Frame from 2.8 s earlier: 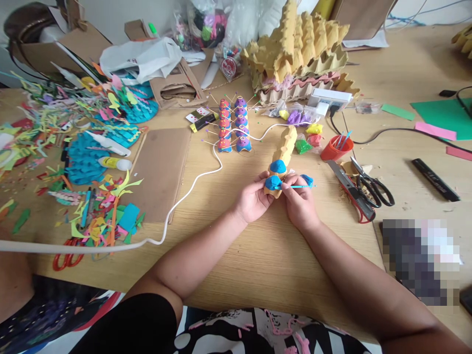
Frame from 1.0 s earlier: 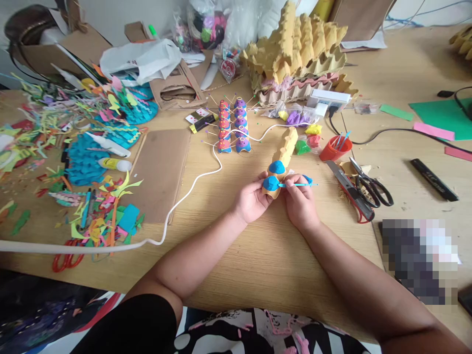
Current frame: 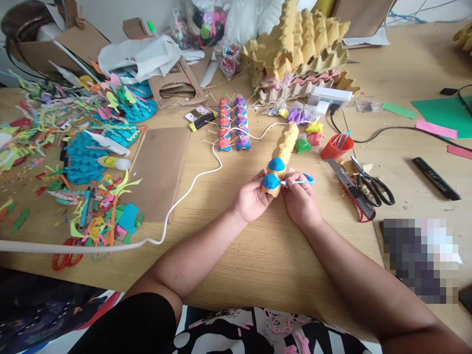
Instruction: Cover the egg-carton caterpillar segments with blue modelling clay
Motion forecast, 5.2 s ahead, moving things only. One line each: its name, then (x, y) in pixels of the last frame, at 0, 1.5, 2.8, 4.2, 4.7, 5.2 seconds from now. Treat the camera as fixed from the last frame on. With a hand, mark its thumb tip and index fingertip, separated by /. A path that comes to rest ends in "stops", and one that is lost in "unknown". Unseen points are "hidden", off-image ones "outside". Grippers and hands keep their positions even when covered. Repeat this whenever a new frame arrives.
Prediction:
left hand: (264, 178)/(268, 166) (264, 178)/(268, 165) (264, 178)/(268, 168) (273, 179)/(270, 178) stops
right hand: (289, 178)/(290, 185) (284, 180)/(286, 186) (281, 180)/(286, 187) (285, 183)/(286, 189) (282, 184)/(284, 190) (277, 183)/(281, 188)

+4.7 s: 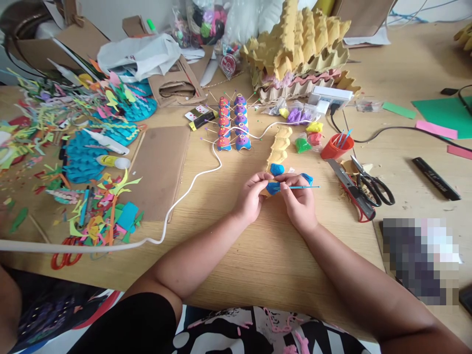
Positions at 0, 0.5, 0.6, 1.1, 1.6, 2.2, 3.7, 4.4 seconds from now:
thin blue sculpting tool: (301, 187) (295, 186) (296, 187) (296, 189) (296, 189) (295, 190) (293, 189) (289, 186)

